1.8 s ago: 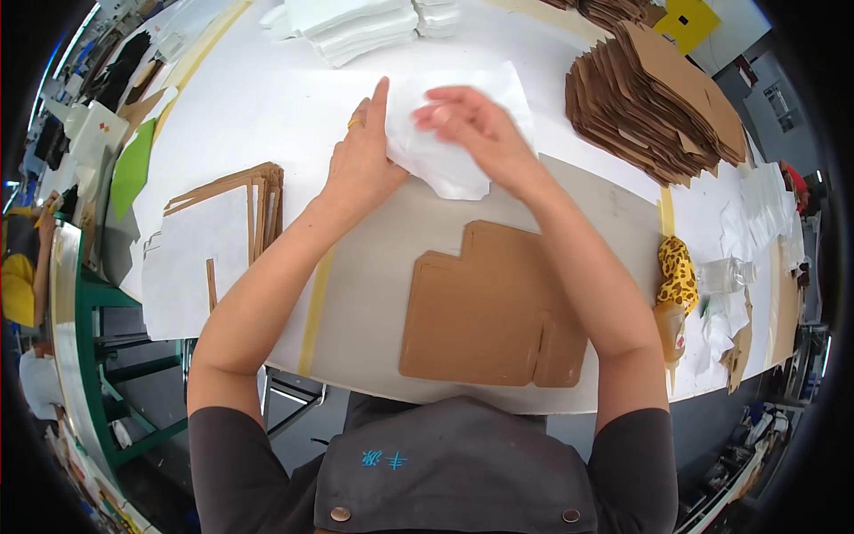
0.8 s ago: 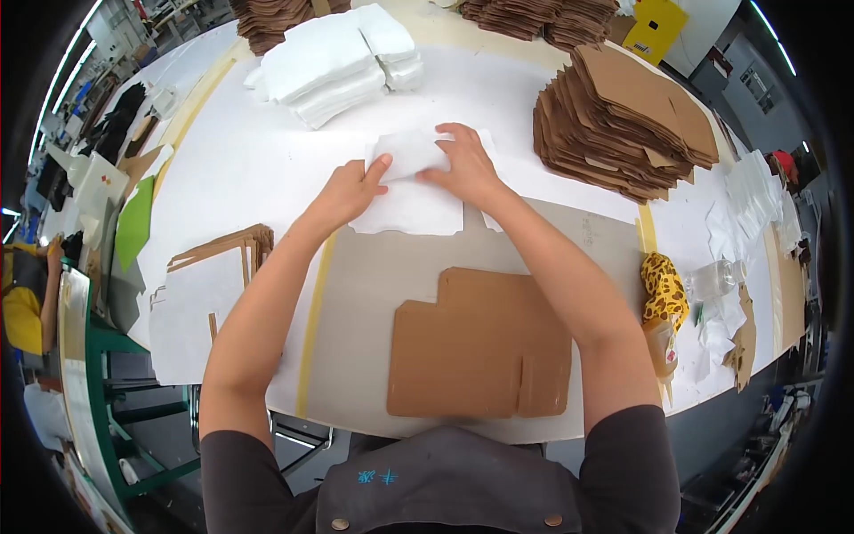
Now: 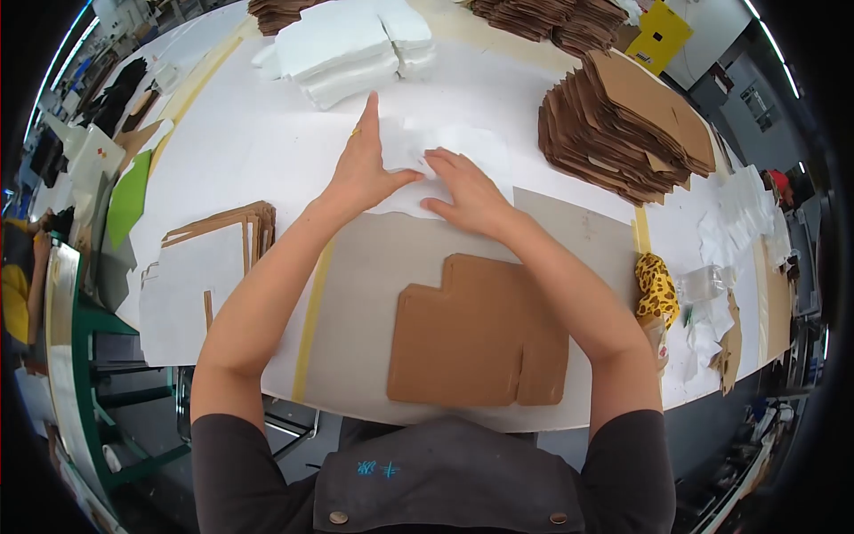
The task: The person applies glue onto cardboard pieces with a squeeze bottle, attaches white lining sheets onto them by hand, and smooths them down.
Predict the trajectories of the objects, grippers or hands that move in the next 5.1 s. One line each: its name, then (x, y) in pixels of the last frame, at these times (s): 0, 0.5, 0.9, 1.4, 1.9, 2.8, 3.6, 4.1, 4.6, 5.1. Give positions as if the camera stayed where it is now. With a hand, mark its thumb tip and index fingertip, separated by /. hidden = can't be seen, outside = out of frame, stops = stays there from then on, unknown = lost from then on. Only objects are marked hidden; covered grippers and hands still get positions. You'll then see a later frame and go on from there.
white lining sheet: (434, 158) (440, 174) (432, 176) (435, 177) (426, 178) (421, 174) (418, 179) (489, 343) (543, 257) (483, 201)
left hand: (423, 170)/(369, 94) (361, 203)/(375, 192) (363, 185)/(361, 177) (354, 207)/(361, 203) (350, 215)/(358, 206) (363, 192)/(339, 165) (361, 189)/(342, 156) (410, 357)/(429, 350) (462, 259)/(480, 248) (427, 196)/(430, 192)
right hand: (424, 202)/(426, 158) (512, 220)/(504, 210) (517, 216)/(515, 212) (524, 207)/(515, 202) (510, 211)/(511, 211) (484, 167)/(501, 165) (478, 185)/(504, 155) (585, 351)/(571, 334) (613, 274)/(638, 228) (559, 214)/(565, 180)

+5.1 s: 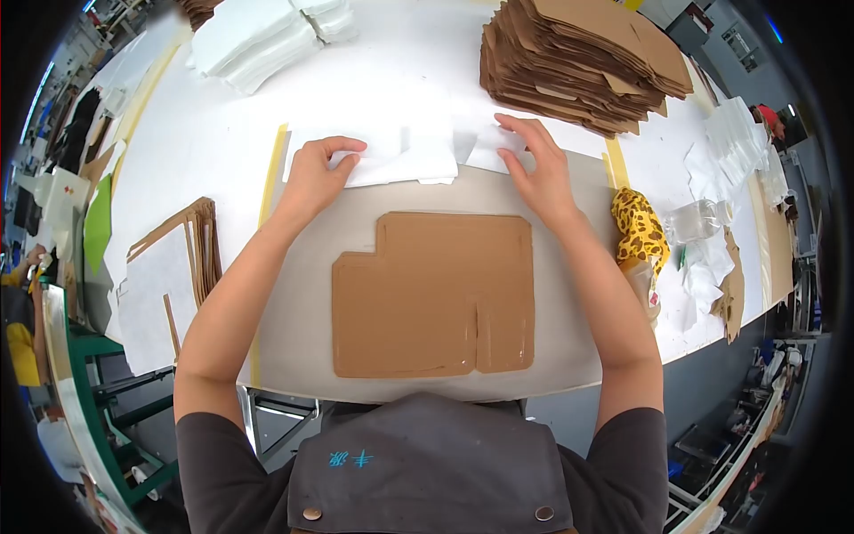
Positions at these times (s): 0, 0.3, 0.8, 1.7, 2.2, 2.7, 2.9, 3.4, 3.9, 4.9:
white lining sheet: (411, 151) (416, 151) (412, 135) (419, 158) (434, 282) (425, 267) (424, 269) (431, 267) (431, 269) (415, 272)
left hand: (352, 157)/(357, 152) (356, 156)/(362, 149) (366, 166)/(369, 154) (355, 174)/(365, 162) (356, 314)/(374, 297) (353, 293)/(366, 275) (353, 301)/(365, 281) (354, 299)/(362, 278) (354, 298)/(360, 277) (342, 298)/(349, 272)
right hand: (503, 152)/(501, 112) (491, 158)/(504, 126) (494, 150)/(510, 141) (507, 157)/(514, 120) (535, 311)/(529, 275) (515, 284)/(503, 248) stops

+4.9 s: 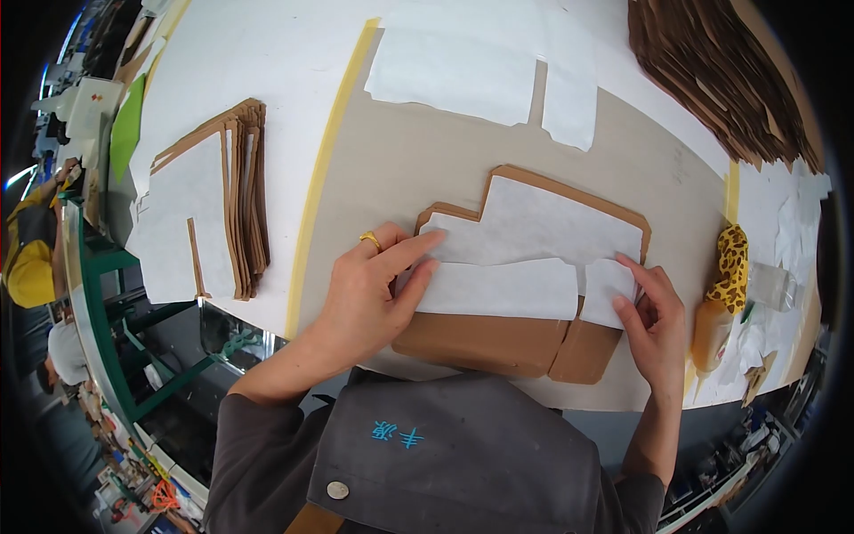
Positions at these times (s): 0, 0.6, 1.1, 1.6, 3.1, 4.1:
white lining sheet: (523, 254) (536, 250) (544, 251) (559, 252) (550, 276) (564, 290)
left hand: (424, 265)/(441, 235) (451, 262)/(464, 214) (484, 283)/(505, 215) (582, 297)/(616, 259) (596, 285)/(622, 275) (584, 304)/(626, 273)
right hand: (618, 302)/(622, 260) (620, 304)/(624, 262) (622, 303)/(624, 264) (626, 304)/(629, 271) (646, 354)/(648, 351) (596, 388)/(598, 384)

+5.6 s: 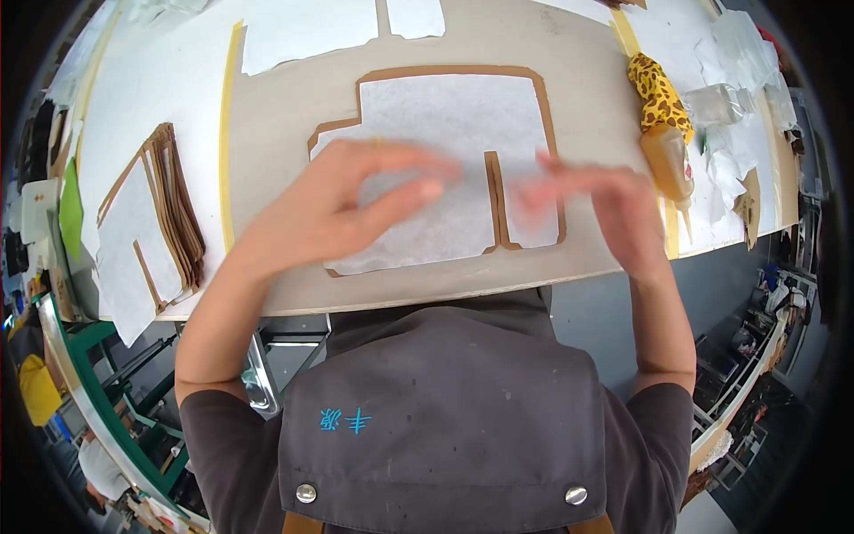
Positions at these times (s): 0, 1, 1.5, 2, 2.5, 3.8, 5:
white lining sheet: (440, 167) (429, 176) (433, 174) (429, 170) (422, 171) (135, 246) (135, 246)
brown cardboard piece: (440, 174) (422, 171) (427, 169) (424, 163) (418, 165) (141, 240) (141, 240)
left hand: (441, 202)/(454, 172) (359, 301)/(364, 263) (397, 139)/(374, 84) (368, 146)/(331, 86) (364, 137)/(326, 80) unknown
right hand: (634, 210)/(528, 194) (423, 74)/(423, 69) (426, 70)/(428, 68) (425, 66)/(434, 69) (429, 62)/(430, 58) unknown

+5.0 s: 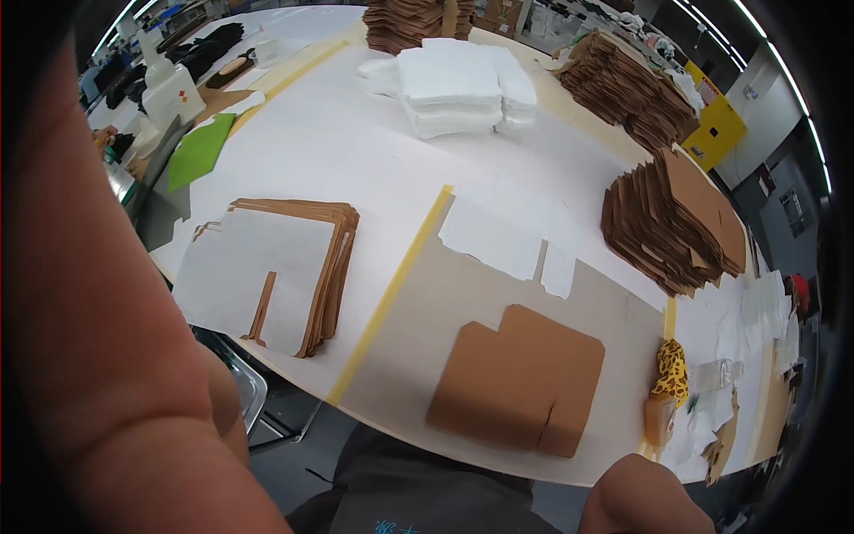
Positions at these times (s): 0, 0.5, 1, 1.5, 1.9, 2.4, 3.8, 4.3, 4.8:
glue squeeze bottle: (659, 419) (658, 418) (672, 411) (639, 418) (638, 415) (628, 408) (562, 360) (634, 371) (669, 340)
left hand: (400, 413)/(367, 255) (458, 355)/(434, 179) (519, 372)/(543, 341) (500, 340)/(514, 327) (495, 335)/(509, 326) (499, 331)/(506, 323) (470, 301)/(487, 289) (460, 323)/(472, 308) (435, 394)/(448, 375)

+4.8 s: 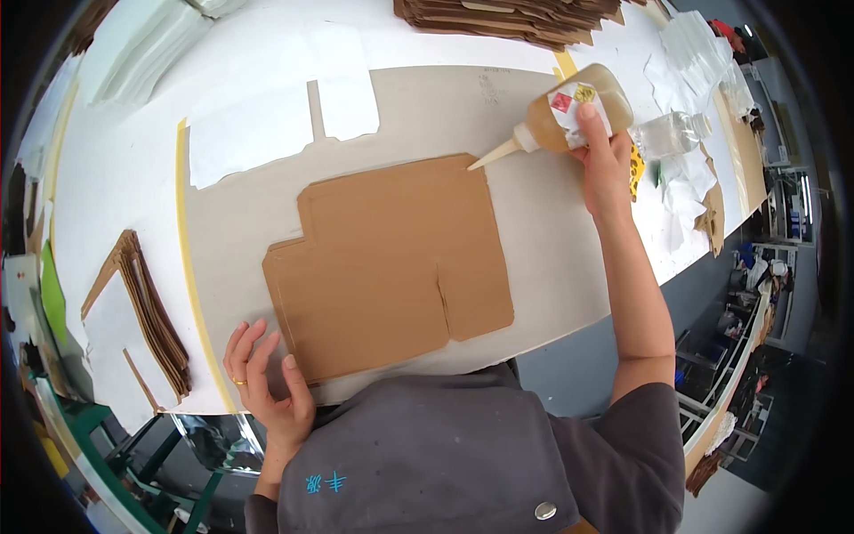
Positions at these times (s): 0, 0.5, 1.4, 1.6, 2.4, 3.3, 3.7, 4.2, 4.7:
glue squeeze bottle: (576, 112) (595, 211) (568, 191) (561, 225) (559, 250) (426, 359) (618, 204) (612, 221) (612, 221)
left hand: (283, 359)/(276, 334) (284, 359)/(277, 334) (285, 359)/(280, 338) (284, 359)/(283, 339) (286, 362)/(287, 344) (270, 376)/(248, 352) (251, 370)/(225, 340) (214, 287)/(195, 253) (223, 182)/(215, 159)
right hand: (580, 101)/(577, 95) (598, 206)/(591, 181) (568, 191)/(562, 160) (560, 227)/(551, 194) (560, 268)/(568, 227) (414, 392)/(436, 330) (611, 226)/(624, 199) (235, 179)/(225, 167) (238, 108)/(246, 105)

